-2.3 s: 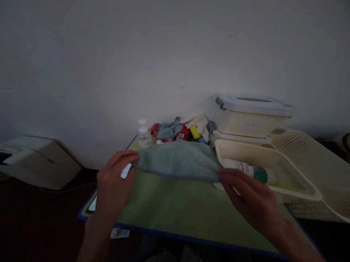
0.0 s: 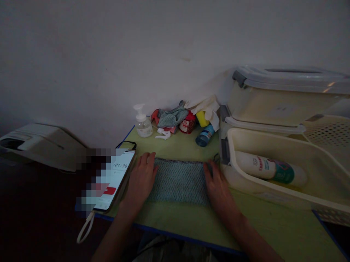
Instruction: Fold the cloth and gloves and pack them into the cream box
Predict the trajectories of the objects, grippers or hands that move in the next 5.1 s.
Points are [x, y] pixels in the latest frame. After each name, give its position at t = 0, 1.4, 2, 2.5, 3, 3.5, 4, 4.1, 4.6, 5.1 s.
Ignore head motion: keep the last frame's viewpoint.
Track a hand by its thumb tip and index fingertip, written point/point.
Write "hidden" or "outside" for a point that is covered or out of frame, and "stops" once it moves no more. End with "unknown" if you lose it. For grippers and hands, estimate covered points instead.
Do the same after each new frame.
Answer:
left hand: [155, 165]/[155, 155] [169, 182]/[173, 166] [175, 161]/[177, 163] [174, 161]/[176, 163] [175, 160]/[177, 162] [181, 169]/[184, 164] [187, 185]/[184, 164] [186, 185]/[185, 165] [172, 182]/[171, 162] [169, 179]/[163, 159]
right hand: [215, 179]/[203, 165] [185, 186]/[185, 166] [185, 163]/[184, 164] [185, 163]/[185, 163] [186, 160]/[183, 162] [184, 161]/[182, 162] [184, 165]/[176, 161] [181, 169]/[172, 161] [188, 179]/[191, 161] [189, 178]/[191, 161]

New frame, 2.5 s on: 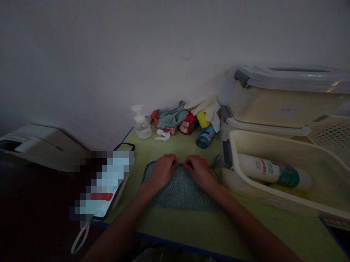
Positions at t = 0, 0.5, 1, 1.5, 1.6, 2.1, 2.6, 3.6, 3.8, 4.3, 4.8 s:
teal woven cloth with loop: [180, 188] [180, 187] [182, 186] [182, 185] [179, 185] [180, 185] [179, 184] [172, 180] [172, 180] [183, 179] [186, 180]
left hand: [174, 163]/[176, 165] [175, 162]/[177, 164] [181, 172]/[184, 167] [187, 189]/[184, 167] [186, 188]/[185, 168] [172, 185]/[170, 165] [168, 182]/[162, 162] [139, 171]/[130, 157] [143, 164]/[133, 151] [188, 202]/[200, 195] [200, 203]/[204, 204]
right hand: [185, 165]/[185, 165] [186, 163]/[183, 164] [184, 163]/[183, 164] [184, 168]/[176, 164] [181, 172]/[172, 164] [189, 182]/[192, 164] [189, 182]/[191, 163] [198, 209]/[194, 200] [202, 217]/[198, 216] [209, 212]/[197, 209] [213, 212]/[203, 213]

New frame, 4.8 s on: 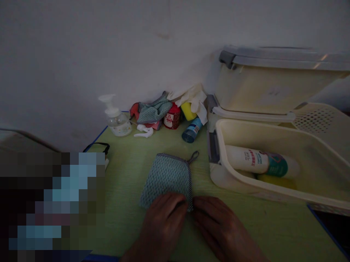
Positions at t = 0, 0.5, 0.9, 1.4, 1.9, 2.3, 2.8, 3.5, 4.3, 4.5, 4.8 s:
teal woven cloth with loop: [168, 180] [169, 180] [169, 180] [168, 180] [166, 179] [165, 179] [168, 175] [169, 182] [169, 198] stops
left hand: [185, 207]/[190, 207] [183, 206]/[187, 205] [188, 210]/[189, 206] [184, 208]/[188, 206] [184, 208]/[187, 204] [178, 207]/[186, 205] [170, 193]/[181, 188] [168, 184]/[167, 164] [177, 208]/[165, 172] [175, 214]/[167, 175] [177, 218]/[168, 176]
right hand: [200, 216]/[189, 218] [199, 213]/[188, 214] [199, 214]/[188, 216] [199, 215]/[187, 215] [198, 216]/[187, 215] [199, 217]/[185, 211] [196, 215]/[184, 207] [196, 216]/[184, 205] [176, 206]/[172, 182] [171, 207]/[168, 177] [174, 208]/[169, 177]

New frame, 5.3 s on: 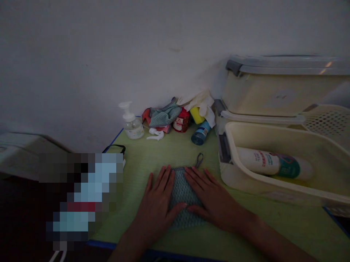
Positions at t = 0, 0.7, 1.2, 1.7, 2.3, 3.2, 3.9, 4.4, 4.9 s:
teal woven cloth with loop: [182, 195] [188, 203] [192, 209] [192, 209] [193, 211] [194, 211] [193, 211] stops
left hand: [182, 201]/[175, 172] [182, 188]/[176, 175] [179, 193]/[179, 176] [176, 197]/[186, 185] [176, 196]/[181, 176] [177, 194]/[186, 202] [177, 195]/[184, 206] [173, 205]/[185, 210] [175, 189]/[176, 169]
right hand: [186, 207]/[183, 175] [195, 187]/[188, 168] [196, 192]/[191, 183] [197, 194]/[190, 172] [197, 183]/[192, 181] [197, 175]/[196, 175] [196, 195]/[186, 185] [198, 212]/[185, 188] [198, 201]/[188, 176]

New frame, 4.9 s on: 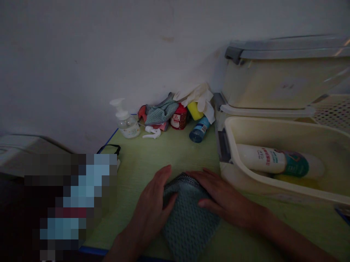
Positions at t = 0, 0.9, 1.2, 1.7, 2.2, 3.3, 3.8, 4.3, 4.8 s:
teal woven cloth with loop: [188, 215] [191, 212] [187, 208] [180, 193] stops
left hand: [171, 190]/[172, 170] [188, 218]/[189, 181] [188, 206]/[182, 174] [167, 215]/[178, 191] [168, 223]/[178, 191] [153, 205]/[170, 196] [160, 193]/[161, 194] [160, 184]/[159, 176] [158, 186]/[163, 178]
right hand: [195, 204]/[185, 176] [193, 198]/[184, 178] [193, 203]/[186, 188] [196, 245]/[186, 216] [197, 217]/[184, 203] [206, 193]/[188, 191] [199, 186]/[195, 188] [198, 180]/[196, 178] [198, 182]/[189, 179]

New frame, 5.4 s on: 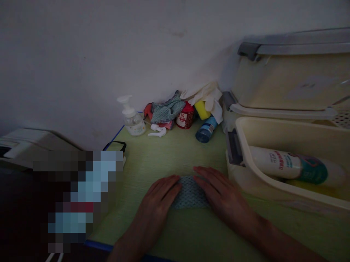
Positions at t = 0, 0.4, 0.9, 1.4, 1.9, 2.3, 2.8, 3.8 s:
left hand: [168, 193]/[182, 186] [166, 194]/[183, 186] [173, 196]/[182, 181] [174, 200]/[182, 180] [172, 201]/[180, 179] [172, 201]/[180, 179] [221, 226]/[208, 184] [178, 220]/[175, 183]
right hand: [204, 186]/[193, 179] [205, 182]/[197, 175] [196, 201]/[185, 185] [193, 234]/[184, 183] [195, 232]/[189, 181] [194, 237]/[184, 184] [204, 210]/[194, 180] [187, 233]/[193, 178]

